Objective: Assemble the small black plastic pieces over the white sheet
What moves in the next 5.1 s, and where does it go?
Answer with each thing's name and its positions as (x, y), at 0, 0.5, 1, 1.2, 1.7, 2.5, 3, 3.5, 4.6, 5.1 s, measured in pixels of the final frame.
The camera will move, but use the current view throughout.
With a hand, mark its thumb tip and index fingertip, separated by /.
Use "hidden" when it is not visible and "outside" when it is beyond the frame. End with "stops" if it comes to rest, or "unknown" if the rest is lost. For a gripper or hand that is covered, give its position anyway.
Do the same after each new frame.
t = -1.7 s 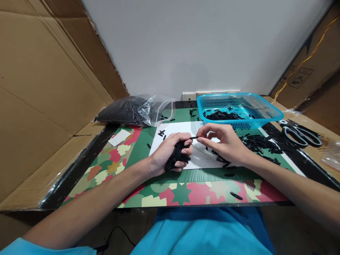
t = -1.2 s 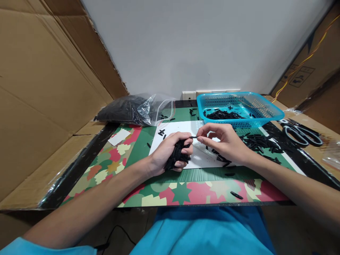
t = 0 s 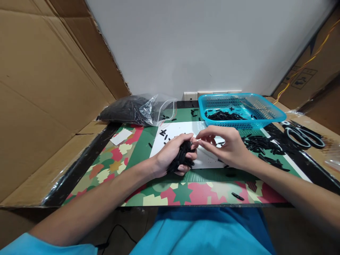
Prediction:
left hand: (195, 134)/(191, 149) (199, 134)/(198, 151) (198, 135)/(197, 149) (198, 133)/(197, 147) (195, 133)/(192, 144) stops
right hand: (199, 142)/(197, 142) (194, 154)/(197, 155) (194, 153)/(195, 152) (196, 150)/(197, 151) (203, 140)/(202, 143) (202, 140)/(200, 141) (203, 139)/(202, 137) (203, 139)/(203, 139) (204, 138)/(203, 140) (209, 136)/(207, 139)

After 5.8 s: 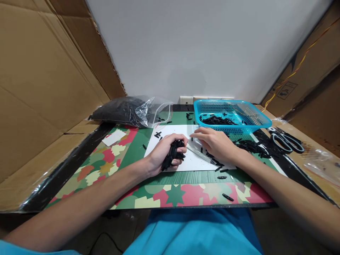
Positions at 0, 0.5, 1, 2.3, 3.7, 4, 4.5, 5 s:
small black plastic piece: (192, 139) (200, 129) (210, 117) hidden hidden hidden hidden hidden
left hand: (187, 137)/(185, 144) (187, 137)/(184, 145) (187, 138)/(187, 148) (190, 138)/(189, 153) (190, 137)/(187, 150) (190, 136)/(186, 149) (186, 134)/(183, 148) (184, 135)/(182, 149)
right hand: (201, 139)/(191, 139) (195, 140)/(195, 144) (214, 120)/(209, 119) (197, 142)/(196, 145) (198, 140)/(198, 142) (198, 141)/(197, 143) (195, 141)/(193, 144) (193, 144)/(193, 146)

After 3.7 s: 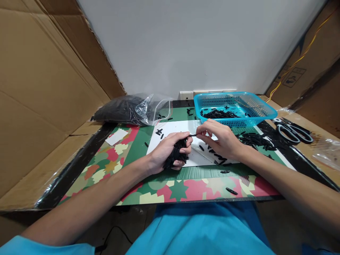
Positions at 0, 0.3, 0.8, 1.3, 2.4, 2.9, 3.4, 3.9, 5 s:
bunch of black plastic pieces: (176, 154) (176, 153) (171, 155) (169, 156) (169, 155) (169, 156) (171, 158) (172, 159) (168, 156)
small black plastic piece: (193, 135) (193, 135) (188, 135) (187, 137) (187, 135) (192, 128) hidden hidden hidden
left hand: (190, 132)/(187, 145) (190, 132)/(186, 145) (186, 129)/(183, 144) (183, 131)/(182, 145) stops
right hand: (199, 135)/(198, 137) (199, 136)/(197, 138) (195, 136)/(194, 139) (193, 139)/(193, 141) (194, 137)/(191, 140) (200, 131)/(196, 135) (197, 132)/(191, 131) (186, 143)/(185, 146) (189, 131)/(190, 136)

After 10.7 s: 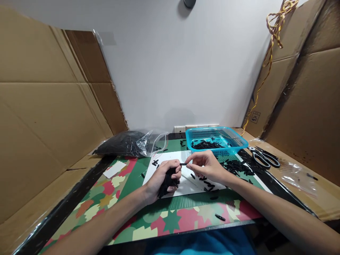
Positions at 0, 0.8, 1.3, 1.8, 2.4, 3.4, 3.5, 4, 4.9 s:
bunch of black plastic pieces: (168, 182) (168, 181) (170, 186) (175, 179) (175, 173) (175, 175) (176, 175) (177, 176) (178, 178)
small black plastic piece: (183, 164) (199, 145) hidden hidden hidden hidden hidden hidden hidden
left hand: (180, 162)/(177, 170) (179, 163)/(177, 171) (178, 156)/(179, 177) (186, 154)/(184, 174) (187, 156)/(184, 166) (187, 156)/(184, 165) (187, 156)/(184, 164) (185, 156)/(183, 164) (187, 158)/(184, 165)
right hand: (186, 166)/(185, 166) (202, 146)/(200, 149) (181, 170)/(175, 172) (184, 169)/(184, 172) (192, 156)/(193, 158) (190, 161)/(192, 160) stops

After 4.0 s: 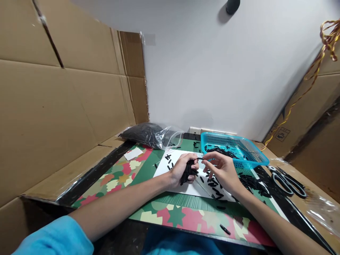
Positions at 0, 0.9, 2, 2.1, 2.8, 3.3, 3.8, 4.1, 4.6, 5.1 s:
bunch of black plastic pieces: (188, 172) (188, 174) (188, 174) (188, 173) (188, 172) (189, 172) (189, 172) (188, 172) (192, 179) (192, 179)
small black plastic piece: (200, 158) (201, 159) (202, 158) (202, 157) (201, 157) (202, 159) (202, 158) (223, 143) hidden hidden
left hand: (199, 155)/(195, 162) (201, 157)/(196, 163) (202, 157)/(197, 161) (202, 157)/(196, 161) (199, 155)/(196, 162) (200, 156)/(196, 163) (200, 156)/(197, 163) (198, 156)/(196, 163) (203, 153)/(201, 176) (204, 154)/(201, 172)
right hand: (202, 163)/(203, 161) (204, 162)/(203, 163) (204, 160)/(203, 158) (204, 160)/(202, 159) (205, 158)/(202, 159) (205, 158)/(203, 162) (206, 157)/(205, 164) (224, 145)/(224, 147) (201, 164)/(200, 166) (203, 160)/(204, 164)

